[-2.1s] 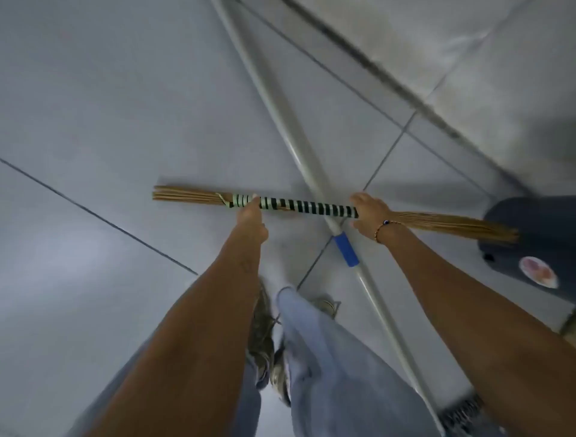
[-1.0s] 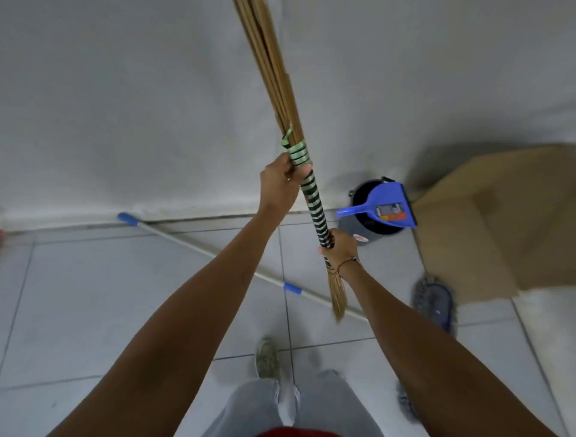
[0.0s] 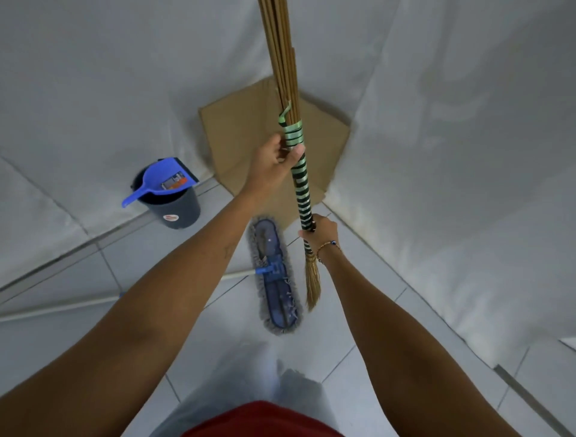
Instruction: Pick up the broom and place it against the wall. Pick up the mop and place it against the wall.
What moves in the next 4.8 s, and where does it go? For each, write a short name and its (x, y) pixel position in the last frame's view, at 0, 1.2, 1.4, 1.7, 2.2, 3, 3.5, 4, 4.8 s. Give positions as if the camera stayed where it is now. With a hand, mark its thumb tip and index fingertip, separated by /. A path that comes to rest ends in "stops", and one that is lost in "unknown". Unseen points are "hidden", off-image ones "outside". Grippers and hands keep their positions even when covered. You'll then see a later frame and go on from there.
stick broom with green and black striped wrap: (304, 200) (309, 102) (294, 99) (276, 99) (270, 111) (270, 119) stops
left hand: (303, 147)/(301, 143) (336, 19)/(328, 22) (310, 20)/(304, 25) (281, 32)/(274, 34) (270, 65)/(265, 65) (277, 95)/(273, 97) (308, 151)/(311, 159) (345, 192)/(340, 195) (281, 313)/(280, 315)
right hand: (304, 229)/(305, 228) (317, 105)/(318, 106) (301, 94)/(303, 95) (281, 86)/(282, 87) (271, 98)/(272, 99) (288, 93)/(287, 99) (338, 147)/(339, 155) (372, 180)/(366, 186) (313, 262)/(312, 265)

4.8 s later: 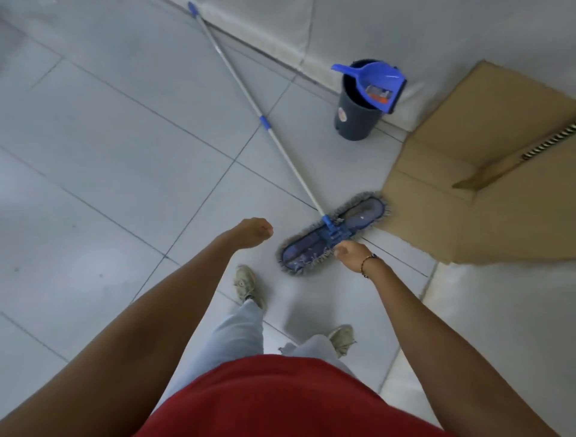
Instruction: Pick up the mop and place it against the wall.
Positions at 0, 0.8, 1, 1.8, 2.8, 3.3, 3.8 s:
flat blue dust mop with white pole: (265, 123) (265, 123) (265, 123) (265, 123) (279, 21) outside (373, 2)
left hand: (270, 231)/(269, 232) (193, 75)/(195, 85) (189, 44)/(182, 42) (237, 50)/(238, 46) outside outside outside
right hand: (338, 251)/(336, 253) (273, 129)/(268, 132) (269, 98)/(268, 110) (263, 81)/(261, 87) (283, 53)/(285, 53) (313, 10)/outside (358, 46)/(363, 47)

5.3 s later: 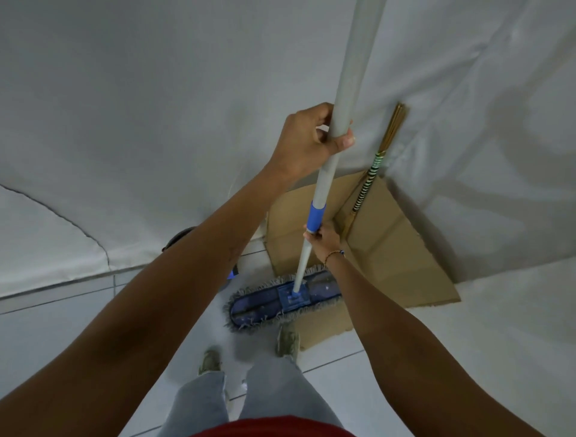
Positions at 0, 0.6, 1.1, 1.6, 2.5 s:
flat blue dust mop with white pole: (315, 218) (350, 195) (354, 187) (339, 170) (341, 189)
left hand: (349, 138)/(345, 125) (379, 135)/(374, 124) (384, 125)/(377, 116) (359, 103)/(353, 98) (310, 228)/(308, 232)
right hand: (306, 235)/(308, 229) (334, 215)/(335, 214) (335, 207)/(336, 205) (325, 191)/(326, 190) (327, 242)/(331, 260)

